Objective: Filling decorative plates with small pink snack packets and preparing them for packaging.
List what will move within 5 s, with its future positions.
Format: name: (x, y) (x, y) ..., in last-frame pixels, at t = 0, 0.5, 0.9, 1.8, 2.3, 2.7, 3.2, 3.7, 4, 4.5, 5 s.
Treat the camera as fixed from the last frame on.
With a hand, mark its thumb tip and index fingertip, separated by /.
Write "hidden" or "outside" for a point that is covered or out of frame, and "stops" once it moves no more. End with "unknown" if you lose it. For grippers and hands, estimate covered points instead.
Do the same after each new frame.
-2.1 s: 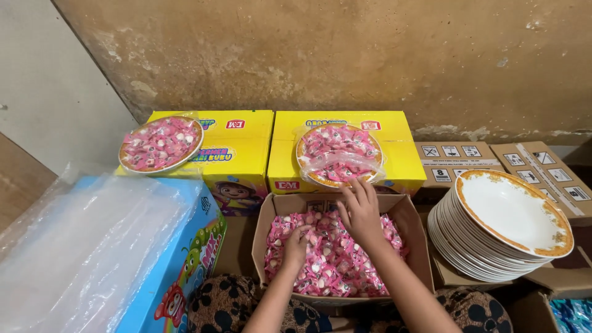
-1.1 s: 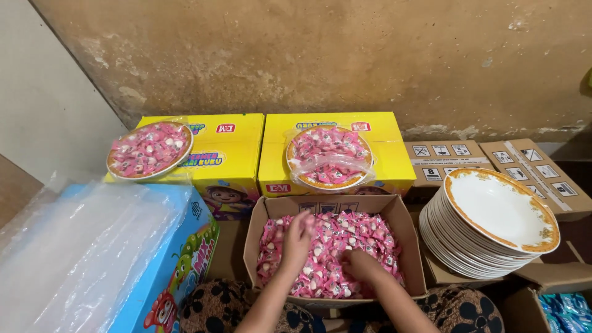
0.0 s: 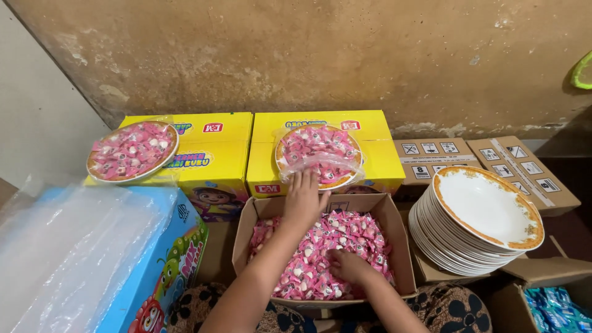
handful of pink snack packets: hidden hidden (298, 247) (294, 226) (307, 175) (305, 177) hidden hidden hidden hidden hidden
handful of pink snack packets: hidden hidden hidden hidden hidden hidden (331, 251) (326, 172) (319, 176) (320, 175) hidden
left hand: (330, 191)/(315, 171) (304, 263)/(310, 256) (305, 252)/(304, 246) (301, 234)/(295, 217) (317, 189)/(315, 185) (316, 198)/(318, 183) (287, 266)/(289, 243) (294, 261)/(293, 245) (293, 262)/(295, 243) (281, 220)/(284, 209) (287, 181)/(280, 171)
right hand: (329, 269)/(327, 252) (336, 272)/(326, 266) (332, 273)/(328, 268) (332, 268)/(324, 261) (330, 268)/(326, 265) (330, 267)/(325, 263) (328, 258)/(325, 257) (316, 181)/(316, 180) (306, 185)/(307, 175) (353, 178)/(356, 171) (358, 182)/(363, 168)

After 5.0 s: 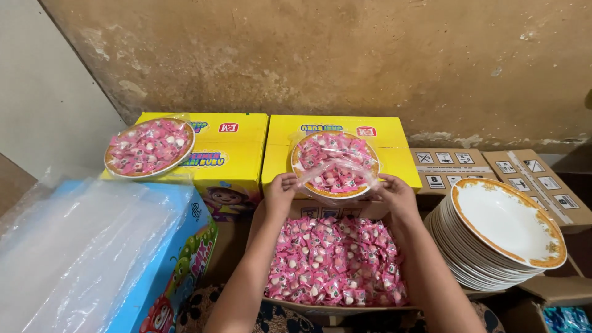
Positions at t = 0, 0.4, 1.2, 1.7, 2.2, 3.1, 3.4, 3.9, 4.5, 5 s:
clear plastic bag: (335, 169) (335, 173) (337, 175) (338, 177) (338, 179) stops
left hand: (301, 186)/(295, 175) (305, 191)/(302, 191) (296, 193)/(294, 184) (297, 202)/(295, 202) (303, 214)/(301, 198) (302, 222)/(297, 219) (297, 223)/(295, 214) (292, 222)/(289, 222) stops
right hand: (373, 190)/(379, 176) (375, 189)/(377, 187) (383, 196)/(382, 189) (377, 206)/(380, 204) (381, 213)/(386, 206) (380, 223)/(384, 223) (384, 224)/(385, 215) (384, 224)/(388, 222) (384, 231)/(389, 226) (388, 231)/(393, 229)

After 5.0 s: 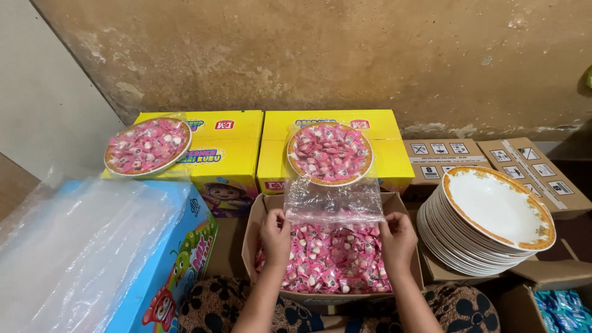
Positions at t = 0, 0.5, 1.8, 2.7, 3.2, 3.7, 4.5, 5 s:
gold-rimmed plate of pink snack packets: (329, 154) (329, 154) (329, 154) (329, 154) (329, 154) (331, 156) (330, 171) (331, 178)
clear plastic bag: (331, 176) (331, 181) (334, 190) (333, 192) (334, 191) (331, 173) (331, 173) (331, 177)
left hand: (288, 219)/(285, 219) (285, 240)/(286, 220) (289, 236)/(288, 228) (287, 253)/(292, 245) (288, 175)/(291, 181) (296, 169)/(302, 176) (299, 182)/(309, 177) (300, 192)/(308, 186)
right hand: (381, 221)/(386, 219) (377, 236)/(375, 222) (386, 250)/(385, 244) (388, 262)/(379, 238) (371, 173)/(379, 177) (361, 174)/(362, 180) (354, 194)/(365, 184) (357, 202)/(352, 189)

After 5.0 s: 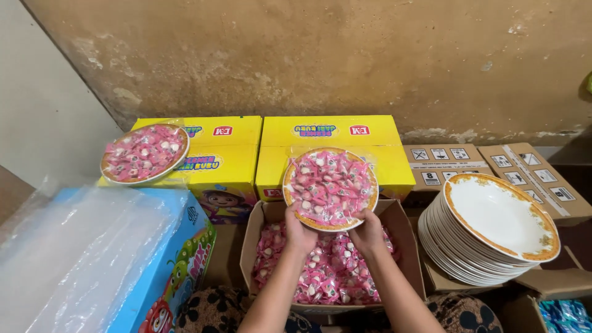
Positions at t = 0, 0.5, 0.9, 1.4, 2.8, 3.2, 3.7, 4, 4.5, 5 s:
gold-rimmed plate of pink snack packets: (330, 189) (228, 159) (142, 140) (135, 145) hidden hidden (127, 146) stops
clear plastic bag: (330, 189) (230, 159) (144, 141) (137, 145) hidden hidden (127, 146) stops
empty white gold-rimmed plate: (501, 216) (501, 216) hidden hidden (438, 220) (468, 232) (360, 250) (316, 258) (302, 267) (302, 267)
left hand: (299, 201)/(308, 195) (193, 169)/(205, 162) (110, 158)/(120, 153) (116, 166)/(97, 164) (400, 200)/(395, 182) (421, 215)/(416, 193) (321, 245)/(312, 221) (285, 252)/(273, 236) (226, 236)/(227, 221) (121, 238)/(100, 220)
right hand: (356, 212)/(352, 199) (269, 177)/(255, 159) (183, 152)/(183, 138) (171, 150)/(185, 129) (469, 239)/(492, 233) (502, 254)/(519, 243) (396, 261)/(397, 232) (352, 262)/(352, 239) (317, 223)/(324, 206) (160, 212)/(158, 203)

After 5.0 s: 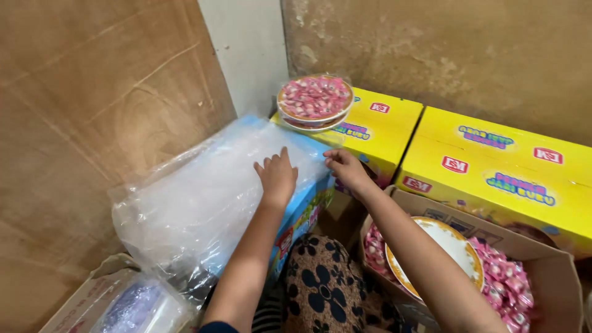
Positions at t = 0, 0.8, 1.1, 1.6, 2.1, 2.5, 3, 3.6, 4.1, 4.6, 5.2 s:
empty white gold-rimmed plate: (438, 255) (438, 255) (438, 255) (441, 270) (446, 266) (464, 311) (475, 307) (496, 260) (486, 194) (495, 187) (495, 187)
clear plastic bag: (217, 194) (344, 194) (499, 186) (496, 196) (496, 191) (504, 191) (499, 196) (508, 196) (490, 174) (504, 176) (506, 182)
left hand: (293, 170)/(284, 151) (389, 275)/(386, 272) (468, 277)/(442, 251) (425, 235)/(429, 211) (420, 229)/(432, 202) (437, 218)/(440, 209) (432, 227)/(437, 218) (441, 243)/(431, 215) (447, 228)/(439, 208) (466, 219)/(462, 215) (436, 194)/(436, 191)
right hand: (326, 162)/(324, 154) (450, 183)/(454, 178) (560, 260)/(566, 257) (477, 281)/(499, 273) (479, 275)/(486, 262) (510, 307)/(515, 277) (529, 304)/(523, 275) (550, 282)/(554, 278) (531, 218)/(526, 223) (487, 231)/(483, 241) (514, 239)/(545, 238)

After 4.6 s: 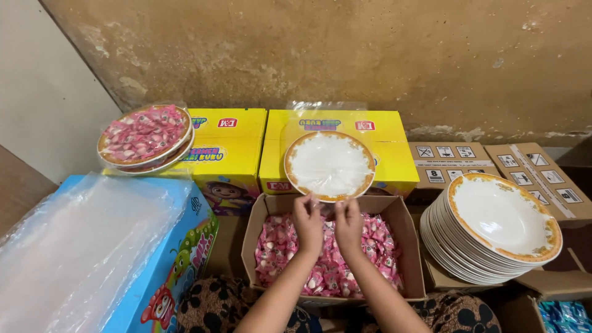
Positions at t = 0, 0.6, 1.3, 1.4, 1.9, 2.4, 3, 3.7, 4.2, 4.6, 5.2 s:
clear plastic bag: (328, 155) (329, 162) (328, 164) (328, 163) (327, 162) (328, 162) (330, 165) (330, 161) (329, 166) (330, 169) (332, 162)
left hand: (319, 200)/(316, 198) (289, 188)/(290, 185) (283, 183)/(282, 180) (280, 183)/(283, 181) (303, 207)/(291, 192) (288, 201)/(290, 193) (281, 179)/(282, 176) (292, 191)/(293, 183) (291, 184)/(294, 182) (283, 184)/(283, 180) (301, 194)/(298, 183)
right hand: (338, 203)/(339, 212) (354, 203)/(372, 193) (369, 182)/(373, 180) (371, 181)/(370, 179) (369, 209)/(375, 198) (367, 201)/(369, 189) (379, 185)/(380, 182) (368, 196)/(369, 192) (374, 192)/(374, 184) (379, 190)/(383, 184) (375, 193)/(380, 188)

